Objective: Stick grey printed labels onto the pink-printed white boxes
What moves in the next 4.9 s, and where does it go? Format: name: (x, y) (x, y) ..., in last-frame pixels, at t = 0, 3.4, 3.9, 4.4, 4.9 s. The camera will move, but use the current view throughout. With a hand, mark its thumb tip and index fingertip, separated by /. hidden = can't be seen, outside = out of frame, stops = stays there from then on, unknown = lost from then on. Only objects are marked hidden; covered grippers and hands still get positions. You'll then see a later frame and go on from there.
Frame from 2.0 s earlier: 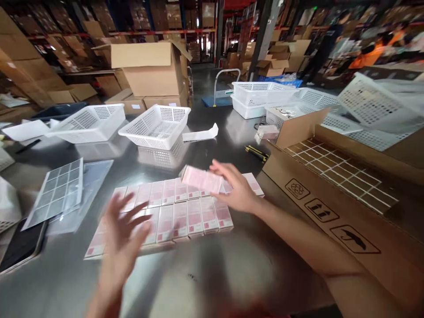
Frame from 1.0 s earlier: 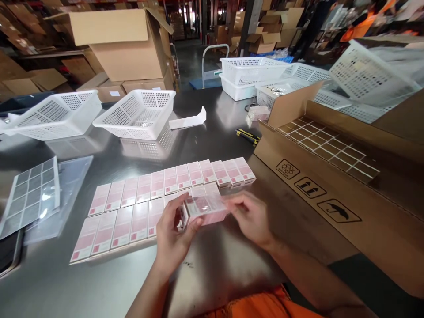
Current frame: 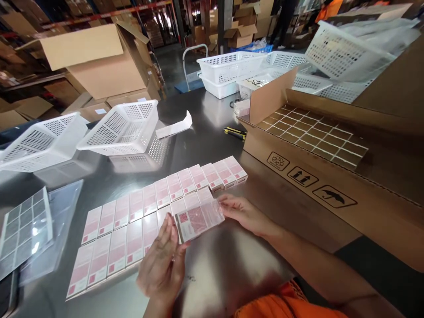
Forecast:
pink-printed white box: (199, 220) (218, 193) stops
pink-printed white box: (242, 106) (234, 106) (220, 115) (169, 142) (185, 242)
right hand: (218, 207)/(214, 212) (219, 117)/(223, 106) (212, 122)/(215, 117) (190, 147)/(182, 144) (205, 224)/(195, 207)

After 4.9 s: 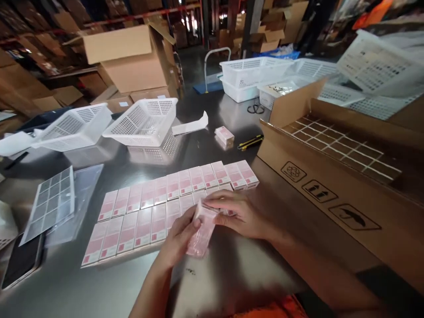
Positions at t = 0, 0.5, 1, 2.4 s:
pink-printed white box: (202, 230) (194, 216) (201, 225) (194, 224)
left hand: (199, 217)/(207, 203) (178, 226)/(179, 197) (197, 237)/(203, 213) (167, 207)/(170, 214)
right hand: (215, 221)/(206, 204) (209, 210)/(211, 220) (224, 220)/(210, 207) (223, 250)/(217, 234)

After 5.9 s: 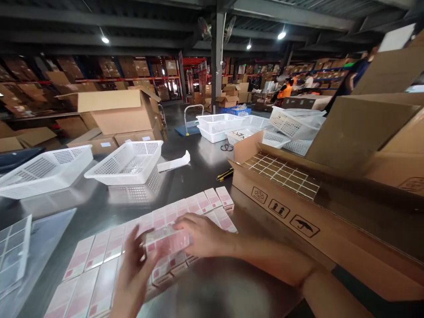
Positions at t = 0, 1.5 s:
pink-printed white box: (167, 241) (179, 239)
left hand: (163, 239)/(152, 223) (146, 233)/(144, 249)
right hand: (182, 246)/(174, 224) (220, 236)/(214, 244)

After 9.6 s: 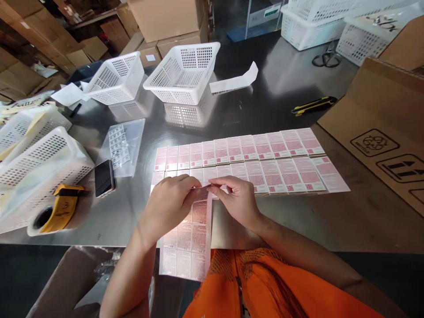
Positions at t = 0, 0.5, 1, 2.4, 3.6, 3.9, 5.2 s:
sheet of grey printed labels: (187, 234) (195, 221) (186, 240) (171, 233) (168, 212) stops
grey printed label: hidden hidden hidden (202, 187) (196, 179) stops
right hand: (208, 187)/(208, 182) (202, 191)/(203, 178) (196, 202)/(190, 206) (201, 182)/(211, 176) (200, 168)/(203, 170) (200, 169)/(203, 171) (202, 166)/(206, 160)

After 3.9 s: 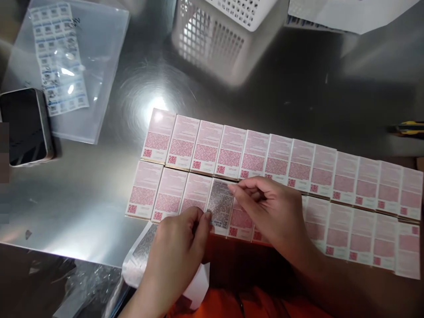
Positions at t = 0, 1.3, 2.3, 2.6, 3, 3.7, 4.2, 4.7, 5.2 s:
sheet of grey printed labels: (159, 265) (162, 265) outside outside outside outside outside outside outside
right hand: (232, 187)/(236, 191) (237, 182)/(248, 174) outside/(215, 314) (231, 303)/(231, 300) outside/(255, 316) outside/(242, 305) outside/(245, 280) outside/(249, 283) (248, 316)/(248, 275)

